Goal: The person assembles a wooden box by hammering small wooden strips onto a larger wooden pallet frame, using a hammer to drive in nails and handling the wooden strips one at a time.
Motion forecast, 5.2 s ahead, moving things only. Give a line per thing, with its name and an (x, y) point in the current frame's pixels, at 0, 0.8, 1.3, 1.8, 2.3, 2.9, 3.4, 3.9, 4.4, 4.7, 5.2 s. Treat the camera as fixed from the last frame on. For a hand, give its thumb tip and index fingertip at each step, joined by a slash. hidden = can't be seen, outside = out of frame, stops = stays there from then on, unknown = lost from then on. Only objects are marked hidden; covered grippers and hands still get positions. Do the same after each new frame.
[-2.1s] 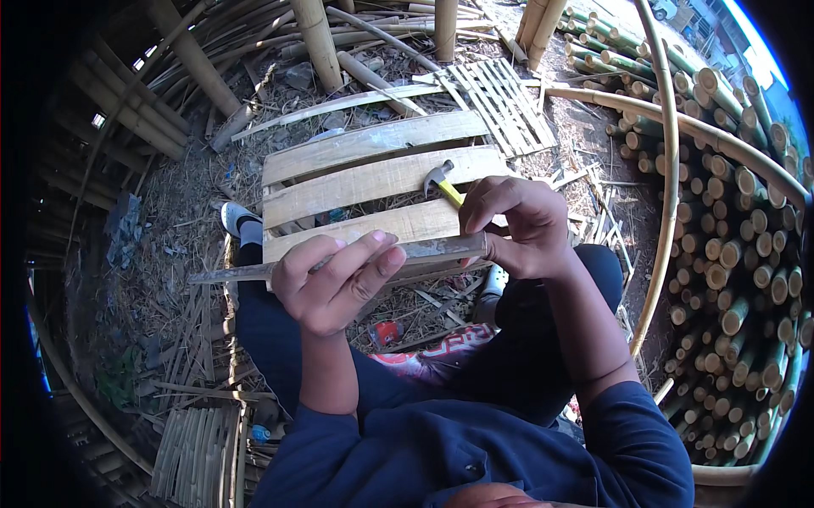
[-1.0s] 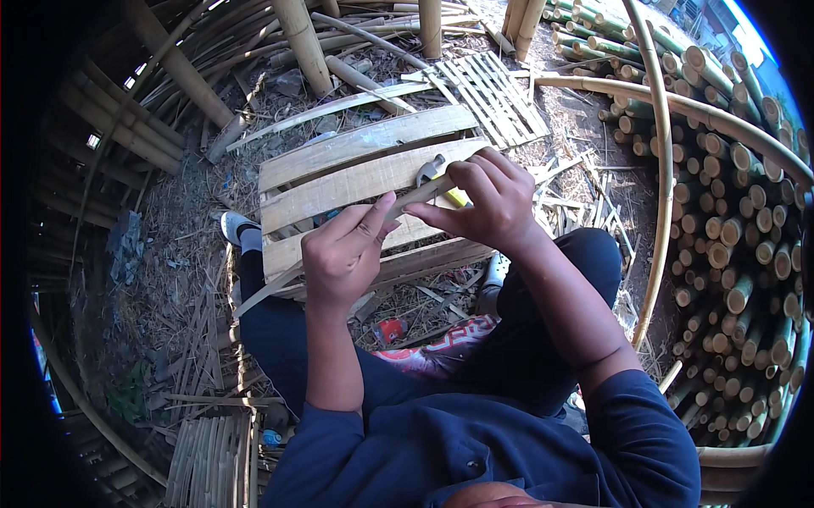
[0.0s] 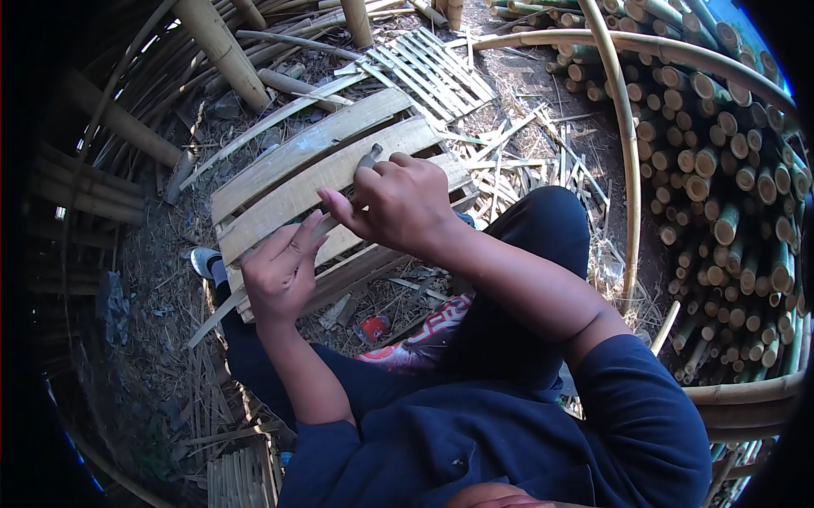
short bamboo strip with nail: (280, 260) (277, 261) (271, 262) (272, 264) (275, 268) (275, 265) (272, 265) (270, 274) (277, 266) (280, 267) (313, 225)
left hand: (318, 242)/(319, 210) (308, 248)/(301, 216) (304, 250)/(307, 218) (306, 243)/(305, 212) (313, 245)/(318, 214) (318, 240)/(322, 212) (315, 242)/(320, 213) (316, 249)/(317, 218) (321, 247)/(323, 215) (322, 248)/(320, 217) (357, 215)/(357, 186)
right hand: (325, 201)/(376, 202) (325, 224)/(364, 203) (326, 223)/(366, 208) (326, 216)/(371, 191) (330, 215)/(380, 187) (329, 209)/(393, 204) (335, 207)/(384, 202) (328, 229)/(382, 208) (334, 211)/(386, 207) (332, 217)/(386, 213) (385, 204)/(420, 175)

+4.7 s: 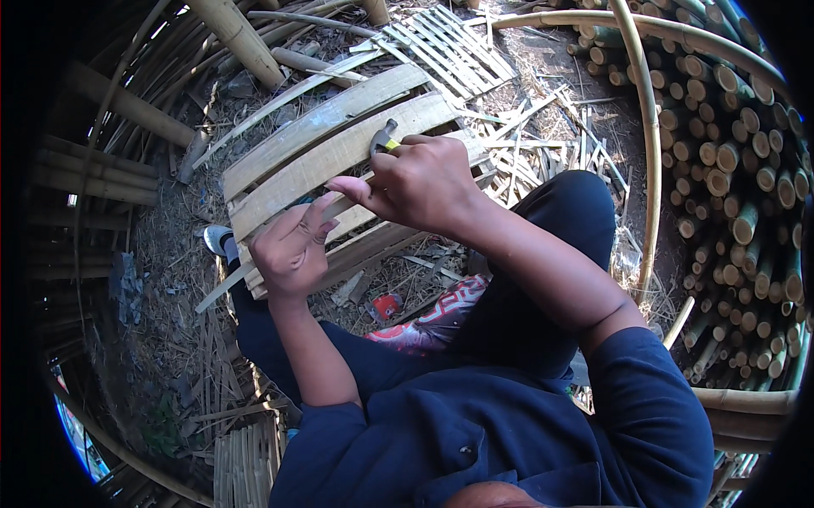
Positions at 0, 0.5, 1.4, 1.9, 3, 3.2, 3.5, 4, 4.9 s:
short bamboo strip with nail: (287, 241) (323, 199) (340, 202) (349, 196) (325, 202) (314, 216) (259, 269) (233, 281) (248, 255)
long thin bamboo strip: hidden hidden hidden (437, 112) outside outside (127, 69) (194, 100) (349, 60)
left hand: (331, 222)/(330, 191) (369, 189)/(369, 160) (385, 194)/(391, 173) (383, 193)/(390, 173) (389, 175)/(393, 157) (376, 179)/(378, 157) (310, 218)/(295, 194) (265, 240)/(247, 218) (272, 236)/(259, 204)
right hand: (342, 190)/(399, 187) (397, 178)/(435, 149) (467, 138)/(462, 114) (463, 142)/(470, 135) (433, 23)/(432, 35) (414, 8)/(391, 25) (287, 53)/(246, 49) (296, 107)/(277, 91) (367, 85)/(362, 66)

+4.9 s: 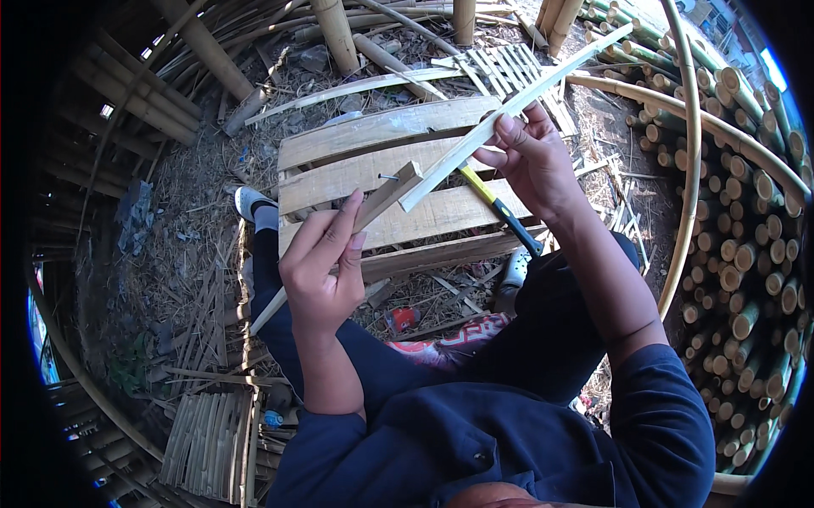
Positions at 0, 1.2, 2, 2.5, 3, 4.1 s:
short bamboo strip with nail: (328, 240) (302, 243) (331, 254) (344, 213) (355, 203) (329, 207)
long thin bamboo strip: (519, 102) (450, 75) (397, 220) (411, 217) (411, 217) (457, 140)
left hand: (359, 229)/(359, 193) (334, 219)/(333, 186) (386, 225)/(392, 200) (388, 231)/(426, 215) (407, 227)/(432, 220) (369, 221)/(403, 203)
right hand: (499, 121)/(492, 97) (499, 146)/(496, 125) (456, 215)/(453, 201) (448, 166)/(429, 189) (465, 176)/(488, 170) (508, 179)/(521, 181)

